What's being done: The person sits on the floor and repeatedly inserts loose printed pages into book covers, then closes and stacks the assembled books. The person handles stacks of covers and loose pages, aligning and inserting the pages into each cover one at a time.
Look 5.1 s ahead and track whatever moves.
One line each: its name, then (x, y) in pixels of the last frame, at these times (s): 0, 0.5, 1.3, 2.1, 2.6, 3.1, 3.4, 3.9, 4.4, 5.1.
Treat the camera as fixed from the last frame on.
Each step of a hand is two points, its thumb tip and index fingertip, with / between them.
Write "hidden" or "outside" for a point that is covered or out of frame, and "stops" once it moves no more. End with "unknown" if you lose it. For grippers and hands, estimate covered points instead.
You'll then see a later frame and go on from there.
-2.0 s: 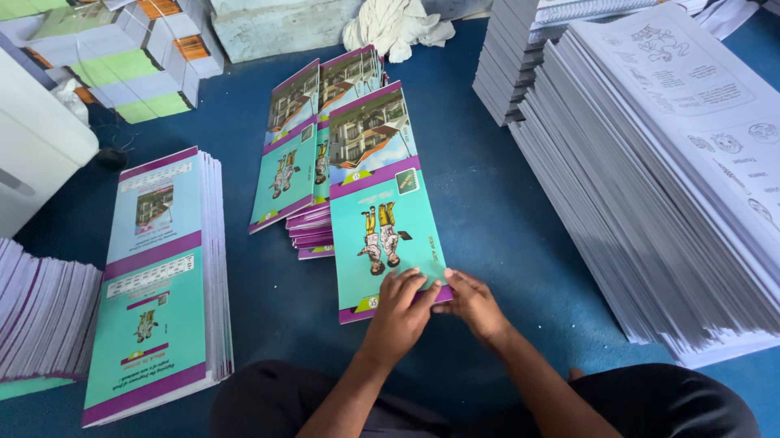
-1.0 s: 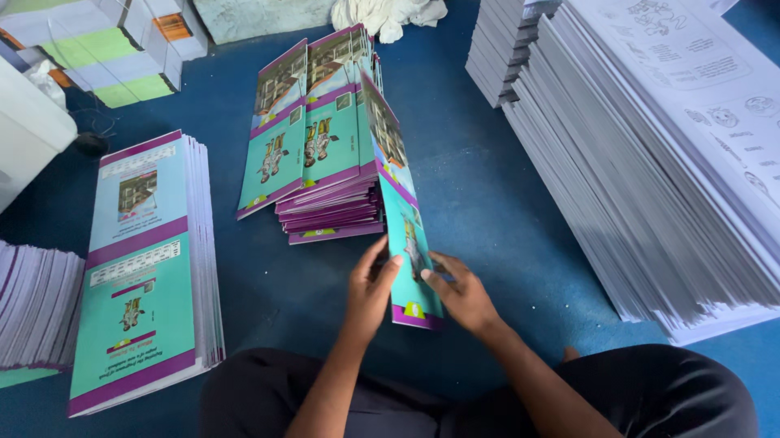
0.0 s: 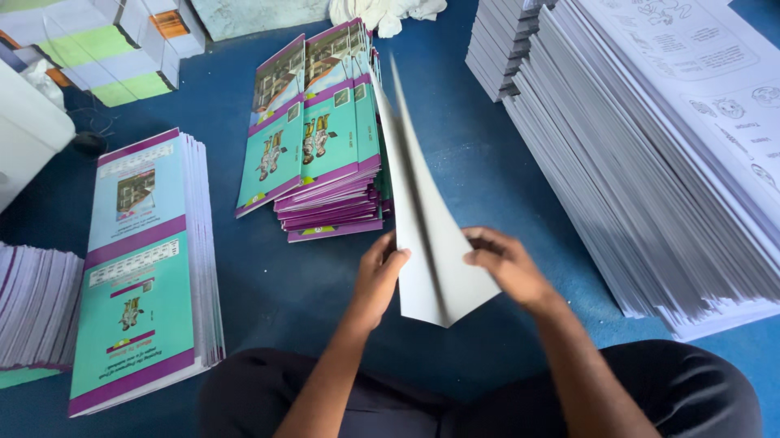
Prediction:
teal and purple book cover: (427, 225) (441, 206) (450, 207) stops
set of white printed pages: (701, 79) (701, 79) (701, 79) (722, 95) (713, 98) (711, 117) (702, 127) stops
left hand: (406, 251)/(408, 232) (371, 246)/(377, 236) (390, 239)/(392, 231) stops
right hand: (467, 256)/(456, 238) (541, 258)/(548, 229) (571, 184)/(569, 176) (712, 160)/(722, 150) (689, 158)/(702, 142) (742, 168)/outside (726, 175)/outside (744, 171)/(779, 185) (734, 179)/outside (753, 164)/(779, 183)

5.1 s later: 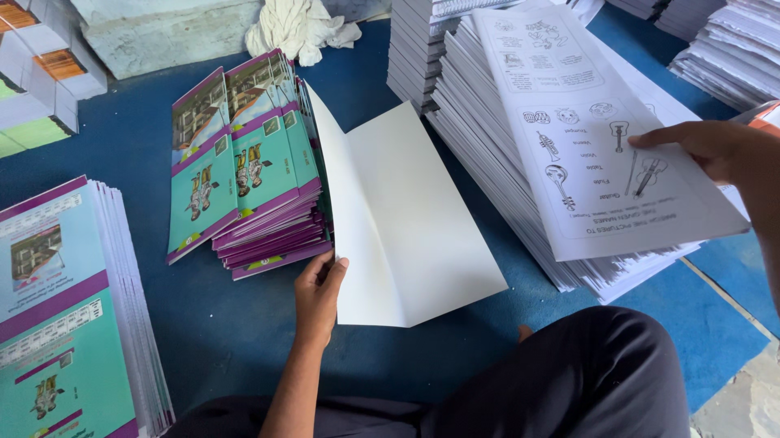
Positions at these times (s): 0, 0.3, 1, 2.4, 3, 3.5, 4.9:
teal and purple book cover: (397, 221) (396, 222) (379, 228) (415, 213) (421, 217) (421, 221) (424, 214)
set of white printed pages: (587, 125) (586, 128) (467, 176) hidden hidden hidden (415, 131)
left hand: (346, 261)/(349, 251) (341, 259)/(344, 250) (344, 258)/(345, 248) (397, 291)/(396, 280) (405, 326)/(402, 302) (398, 299)/(387, 282) (416, 306)/(415, 295)
right hand: (631, 147)/(651, 160) (631, 141)/(643, 129) (501, 193)/(502, 179) (440, 238)/(441, 221) (469, 213)/(471, 250) (451, 243)/(467, 248) (443, 228)/(453, 212)

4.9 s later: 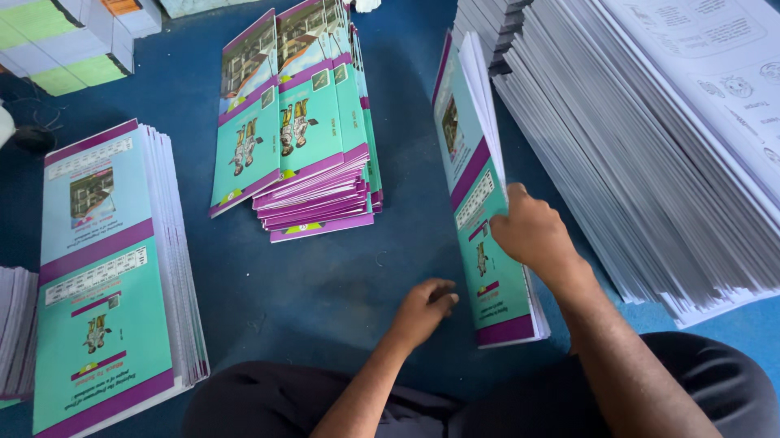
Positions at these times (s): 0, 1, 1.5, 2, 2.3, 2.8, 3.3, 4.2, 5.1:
teal and purple book cover: (480, 201) (467, 130) (493, 134) (486, 144) (485, 143) (483, 142) (470, 128) (258, 136) (66, 235)
left hand: (456, 297)/(455, 284) (394, 134)/(400, 123) (441, 152)/(437, 125) (434, 205)/(429, 181) (428, 237)/(423, 209) (424, 240)/(417, 216) (414, 236)/(404, 208) (215, 228)/(204, 206) (41, 345)/(37, 330)
right hand: (500, 219)/(515, 201) (530, 190)/(524, 162) (529, 177)/(546, 149) (516, 192)/(531, 153) (513, 196)/(523, 162) (505, 201)/(514, 173) (507, 195)/(511, 170) (330, 242)/(326, 202) (158, 347)/(165, 301)

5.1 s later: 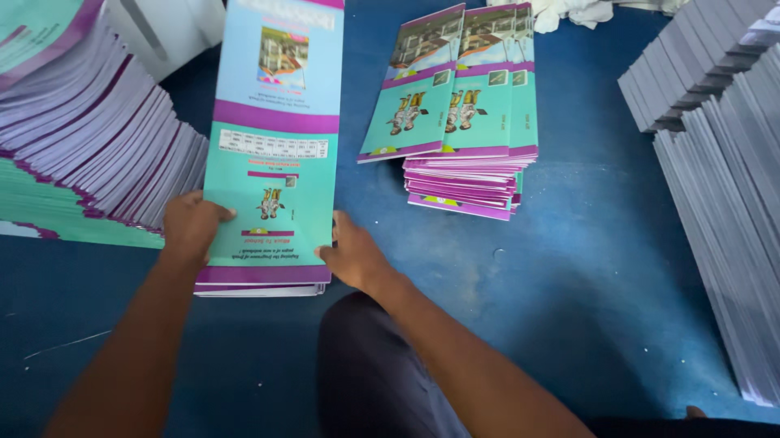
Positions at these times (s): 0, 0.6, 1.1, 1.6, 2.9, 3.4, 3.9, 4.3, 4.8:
teal and purple book cover: (274, 134) (270, 168) stops
teal and purple book cover: (414, 85) (414, 85) (414, 85) (414, 85) (414, 85) (414, 85) (415, 88) (411, 89) (434, 116)
left hand: (230, 211)/(227, 199) (222, 228)/(217, 223) (221, 229)/(207, 226) (247, 226)/(218, 197) (418, 231)/(415, 233) (437, 183)/(430, 174) (446, 155)/(424, 150) (435, 152)/(428, 148) (476, 185)/(474, 179)
right hand: (316, 250)/(327, 216) (305, 258)/(317, 234) (304, 261)/(320, 237) (321, 233)/(329, 218) (566, 281)/(563, 282) (563, 279)/(562, 282) (560, 285)/(558, 286) stops

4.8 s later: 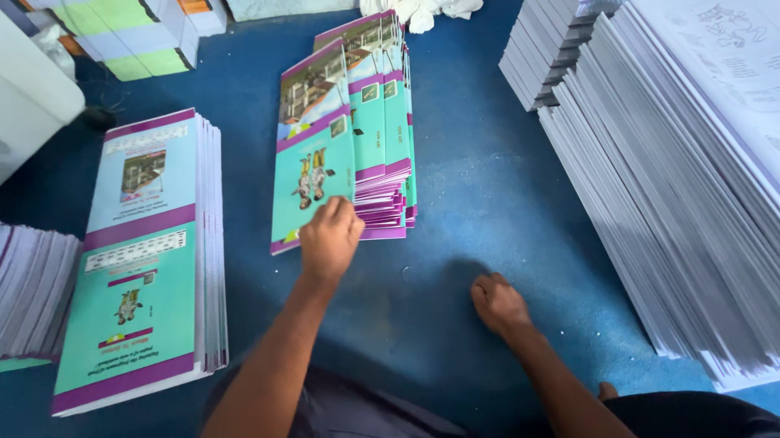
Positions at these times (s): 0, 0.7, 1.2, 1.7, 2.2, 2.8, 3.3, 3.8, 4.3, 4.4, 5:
teal and purple book cover: (313, 144) (366, 188) (380, 200) (406, 188) (405, 182) (429, 187) (432, 186) (433, 198) (469, 209) stops
left hand: (353, 214)/(348, 208) (435, 306)/(430, 302) (459, 330)/(459, 325) (350, 267)/(358, 270) (351, 266)/(365, 263) (419, 268)/(432, 265) (431, 278)/(436, 260) (427, 271)/(436, 265) (414, 268)/(422, 266) (410, 268)/(418, 262) (407, 270)/(417, 274)
right hand: (474, 284)/(475, 285) (463, 268)/(446, 274) (453, 274)/(442, 270) (479, 259)/(467, 250) (486, 261)/(474, 258) (456, 280)/(454, 267) (441, 284)/(444, 265) (473, 270)/(463, 261) (585, 257)/(580, 248) (592, 263)/(592, 247) (483, 292)/(502, 263)

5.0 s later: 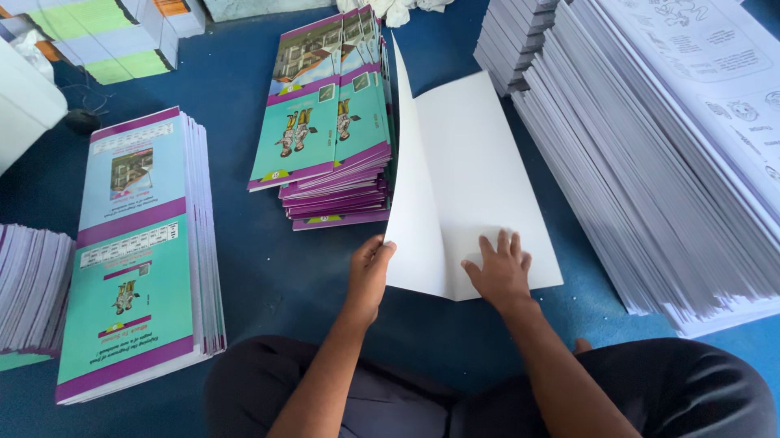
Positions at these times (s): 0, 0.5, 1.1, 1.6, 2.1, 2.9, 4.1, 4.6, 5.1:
teal and purple book cover: (453, 189) (454, 194) (458, 195) (458, 196) (467, 199) stops
set of white printed pages: (704, 83) (704, 83) (704, 83) (704, 83) (704, 83) (748, 101) (716, 120) stops
left hand: (393, 243)/(403, 248) (391, 243)/(400, 238) (394, 245)/(401, 238) (400, 242)/(405, 237) (402, 244)/(409, 232) stops
right hand: (467, 265)/(483, 237) (477, 266)/(510, 252) (538, 255)/(566, 236) (541, 214)/(538, 208) (703, 118)/(705, 108) (731, 157)/(747, 139) (705, 155)/(767, 158) (712, 164)/(779, 184) (711, 164)/outside

